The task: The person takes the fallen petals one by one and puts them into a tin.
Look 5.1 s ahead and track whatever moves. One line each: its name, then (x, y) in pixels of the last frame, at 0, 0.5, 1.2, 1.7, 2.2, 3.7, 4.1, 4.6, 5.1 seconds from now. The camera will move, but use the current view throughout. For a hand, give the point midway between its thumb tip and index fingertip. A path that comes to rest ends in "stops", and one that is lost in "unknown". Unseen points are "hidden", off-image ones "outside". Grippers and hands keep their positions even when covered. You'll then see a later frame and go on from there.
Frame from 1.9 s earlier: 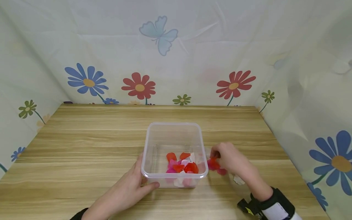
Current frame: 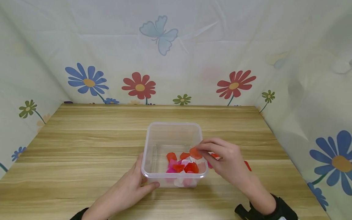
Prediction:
pale pink petal: hidden hidden (235, 167) (235, 167) (234, 168) (216, 148) (196, 151) (193, 168) hidden
right hand: (199, 150) (208, 143) (227, 145) (234, 163) (233, 167) (215, 150) (198, 151) (191, 151) (208, 143)

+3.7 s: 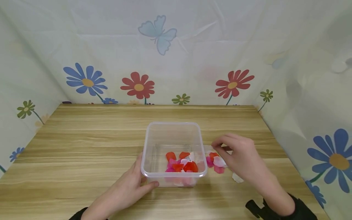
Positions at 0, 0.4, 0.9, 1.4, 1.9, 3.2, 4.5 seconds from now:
pale pink petal: (215, 147) (195, 150) (192, 167) hidden hidden hidden hidden
light pink petal: (219, 161) (219, 161) (219, 161) (219, 161) (219, 161) (219, 161) (200, 151)
right hand: (214, 149) (196, 150) (190, 150) (206, 142) (215, 151) (220, 159) (201, 149)

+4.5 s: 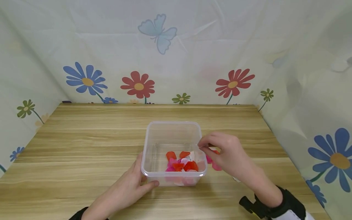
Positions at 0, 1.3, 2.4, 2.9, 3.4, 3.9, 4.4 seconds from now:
light pink petal: (200, 151) (173, 166) stops
magenta petal: hidden hidden (236, 153) (234, 151) (234, 147) (222, 140) (204, 145)
right hand: (201, 149) (221, 145) (232, 157) (233, 152) (232, 146) (224, 140) (206, 144)

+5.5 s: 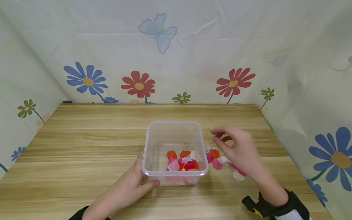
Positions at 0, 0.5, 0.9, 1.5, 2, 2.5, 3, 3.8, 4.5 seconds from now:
white petal: (232, 159) (232, 159) (231, 159) (230, 159) (228, 152) (218, 142) (199, 147) (195, 144) hidden
right hand: (213, 137) (224, 145) (229, 156) (229, 157) (228, 150) (220, 141) (204, 147) (202, 145) (221, 138)

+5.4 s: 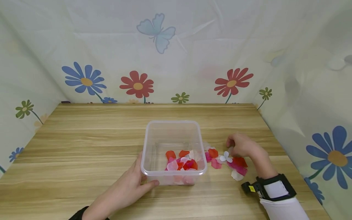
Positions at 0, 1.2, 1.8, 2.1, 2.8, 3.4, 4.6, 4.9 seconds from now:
thin whitish petal: (231, 150) (219, 136) (196, 144) (190, 162) stops
red petal: (213, 153) (213, 153) (213, 153) (213, 153) (213, 153) (213, 153) (216, 149) (217, 144)
rose pink petal: (216, 164) (216, 164) (216, 164) (216, 164) (216, 164) (216, 164) (216, 162) (214, 152)
right hand: (231, 149) (218, 137) (196, 145) (190, 149) (209, 135) (211, 148) (214, 146) (216, 141)

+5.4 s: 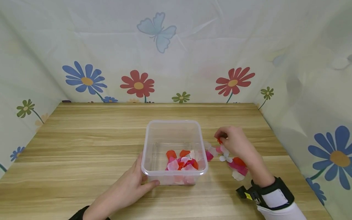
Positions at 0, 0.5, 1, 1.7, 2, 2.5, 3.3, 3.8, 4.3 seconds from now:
red petal: (219, 141) (219, 141) (218, 143) (220, 141) (221, 139) (215, 138) (197, 144) (185, 152) (185, 152)
rose pink petal: (219, 149) (218, 154) (216, 153) (215, 147) (221, 157) stops
right hand: (219, 138) (218, 139) (218, 141) (219, 142) (220, 142) (214, 139) (198, 145) (203, 138) (219, 142)

